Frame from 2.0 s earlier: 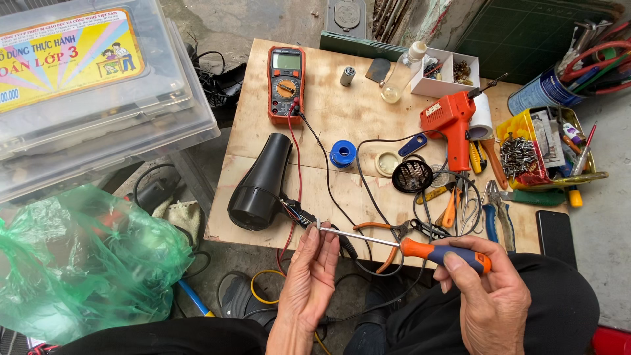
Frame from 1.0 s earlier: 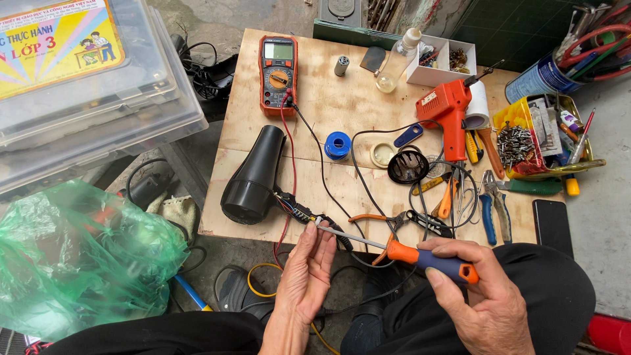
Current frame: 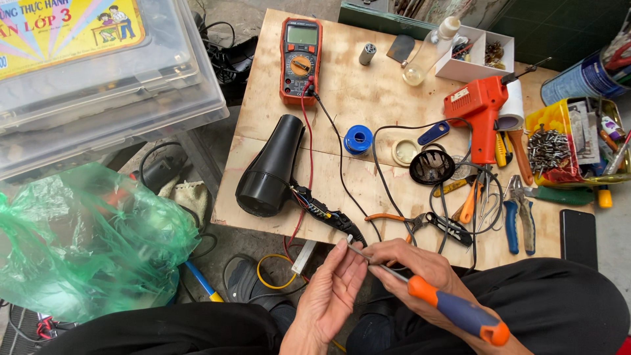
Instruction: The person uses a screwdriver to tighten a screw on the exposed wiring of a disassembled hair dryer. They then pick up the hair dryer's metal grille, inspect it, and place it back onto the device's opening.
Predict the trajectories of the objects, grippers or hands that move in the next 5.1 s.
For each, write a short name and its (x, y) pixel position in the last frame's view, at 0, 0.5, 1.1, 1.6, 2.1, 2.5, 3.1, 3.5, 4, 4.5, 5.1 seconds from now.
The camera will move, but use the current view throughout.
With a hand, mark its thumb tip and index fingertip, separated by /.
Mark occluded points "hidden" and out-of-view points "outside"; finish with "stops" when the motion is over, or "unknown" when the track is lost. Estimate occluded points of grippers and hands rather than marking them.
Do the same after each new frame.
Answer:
orange and blue screwdriver: (424, 290) (404, 252) (428, 260) (401, 214) (394, 211) (391, 211) (394, 219) (392, 221) (397, 219) (399, 221) (394, 226)
small white cord clamp: (350, 239) (339, 223) (349, 234) (338, 222) stops
left hand: (344, 245)/(350, 243) (329, 228)/(335, 227) (343, 235)/(348, 240) (342, 234)/(338, 220) (342, 234)/(340, 217) (345, 239)/(341, 218) (347, 240)/(340, 220) (345, 240)/(336, 219) (336, 234)/(336, 222) (339, 235)/(340, 222) (339, 236)/(335, 226)
right hand: (372, 274)/(364, 257) (360, 238)/(357, 234) (355, 245)/(354, 243) (342, 222)/(342, 225) (342, 219)/(344, 224) (347, 222)/(340, 219) (347, 220)/(343, 220) (348, 220)/(342, 218) (347, 219)/(344, 216) (348, 221)/(344, 218) (344, 226)/(339, 222)

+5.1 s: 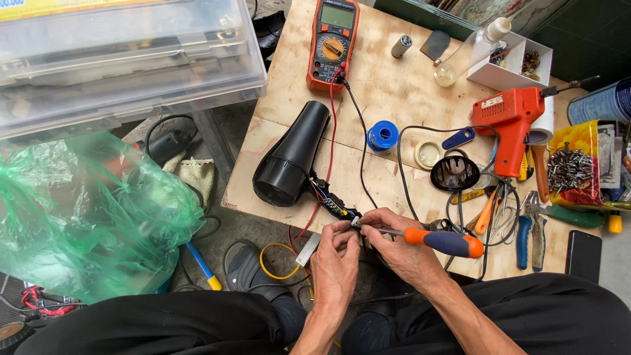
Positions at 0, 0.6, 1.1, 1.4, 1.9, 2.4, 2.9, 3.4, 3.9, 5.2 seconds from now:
orange and blue screwdriver: (417, 236) (424, 234) (421, 230) (419, 231) (410, 229) (404, 222) (394, 215) (401, 223) (421, 240) (423, 234)
right hand: (364, 229)/(358, 225) (368, 226)/(365, 221) (366, 224)/(364, 221) (365, 225)/(364, 221) (364, 224)/(362, 219) (360, 225)/(370, 227) (356, 219)/(370, 221) (376, 234)/(392, 195) (401, 225)/(422, 238) (400, 234)/(423, 215)

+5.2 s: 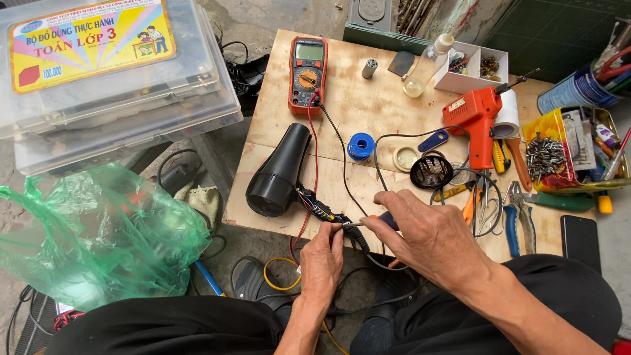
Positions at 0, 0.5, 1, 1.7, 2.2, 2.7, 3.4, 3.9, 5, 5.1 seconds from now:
orange and blue screwdriver: (385, 220) (394, 200) (416, 165) (414, 148) (471, 209) (474, 261) (462, 255) (445, 239) (413, 218) (412, 219)
tiny metal screw: hidden hidden hidden hidden (360, 180) (362, 218) (373, 227) (373, 223) (360, 208) (359, 209)
left hand: (341, 233)/(339, 229) (340, 233)/(338, 229) (360, 179)/(361, 168) (369, 165)/(364, 168) (357, 183)/(357, 181) (359, 210)/(363, 218) (369, 221)/(375, 226) (367, 221)/(374, 219) (342, 226)/(340, 223) (342, 225)/(340, 224)
right hand: (366, 222)/(382, 203) (397, 200)/(401, 187) (414, 168)/(417, 159) (414, 155)/(411, 141) (493, 211)/(491, 207) (505, 261)/(500, 261) (485, 258)/(494, 245) (462, 246)/(467, 231) (424, 229)/(426, 212) (422, 231)/(424, 215)

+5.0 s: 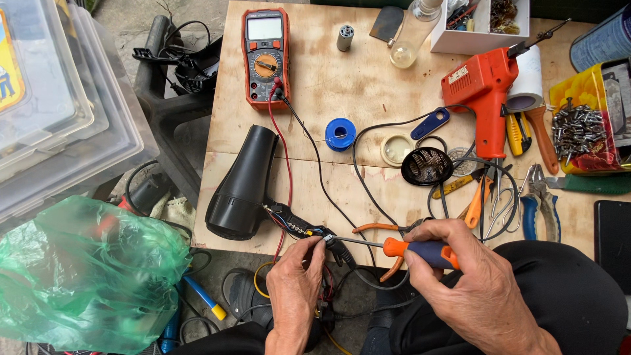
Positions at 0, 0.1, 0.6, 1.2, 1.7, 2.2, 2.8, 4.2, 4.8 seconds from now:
orange and blue screwdriver: (397, 248) (396, 247) (402, 245) (425, 252) (424, 254) (422, 253) (418, 254) (396, 253) (395, 254)
tiny metal screw: (332, 238) (332, 237) (338, 235) (355, 239) (353, 240) (353, 239) (350, 241) (331, 248) (331, 246)
left hand: (321, 246)/(320, 241) (321, 245)/(320, 242) (321, 244)/(321, 237) (317, 246)/(329, 238) (316, 244)/(324, 235) (314, 244)/(326, 234) (316, 244)/(324, 237) (320, 254)/(319, 258) (322, 246)/(320, 259)
right hand: (411, 261)/(413, 240) (409, 263)/(411, 241) (416, 257)/(418, 238) (444, 263)/(452, 242) (444, 263)/(448, 244) (441, 263)/(446, 244) (437, 264)/(441, 246) (414, 263)/(420, 244) (414, 264)/(419, 245)

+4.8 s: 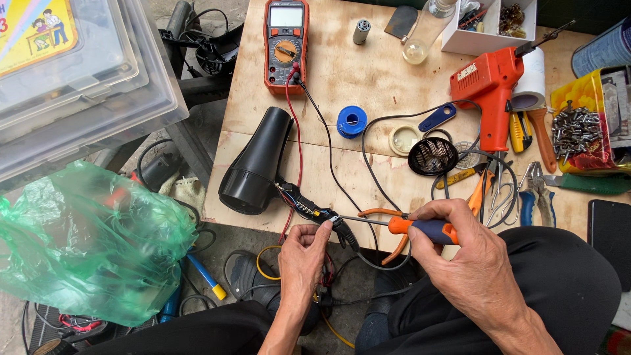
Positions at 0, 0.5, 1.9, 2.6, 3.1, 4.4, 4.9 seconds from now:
orange and blue screwdriver: (400, 226) (399, 226) (401, 226) (397, 228) (388, 228) (362, 216) (375, 211)
right hand: (417, 236)/(423, 218) (415, 237)/(419, 221) (417, 235)/(422, 219) (412, 240)/(416, 221) (402, 239)/(402, 222) (363, 222)/(368, 210) (350, 210)/(372, 196)

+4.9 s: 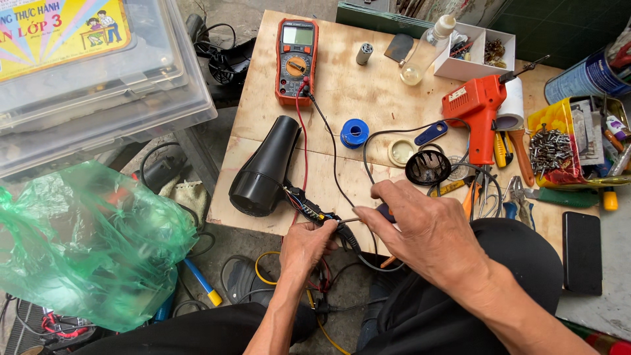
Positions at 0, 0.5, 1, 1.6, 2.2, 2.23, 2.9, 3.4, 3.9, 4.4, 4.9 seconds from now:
orange and blue screwdriver: (383, 213) (371, 214) (384, 219) (370, 215) (370, 214) (370, 214) (372, 217) stops
right hand: (360, 212)/(380, 199) (380, 218)/(370, 200) (362, 213)/(385, 205) (366, 219)/(372, 208) (372, 229)/(366, 195) (372, 225)/(368, 197) (375, 231)/(372, 200) (386, 224)/(376, 211) (391, 226)/(380, 213) (383, 226)/(381, 214) (377, 223)/(385, 212)

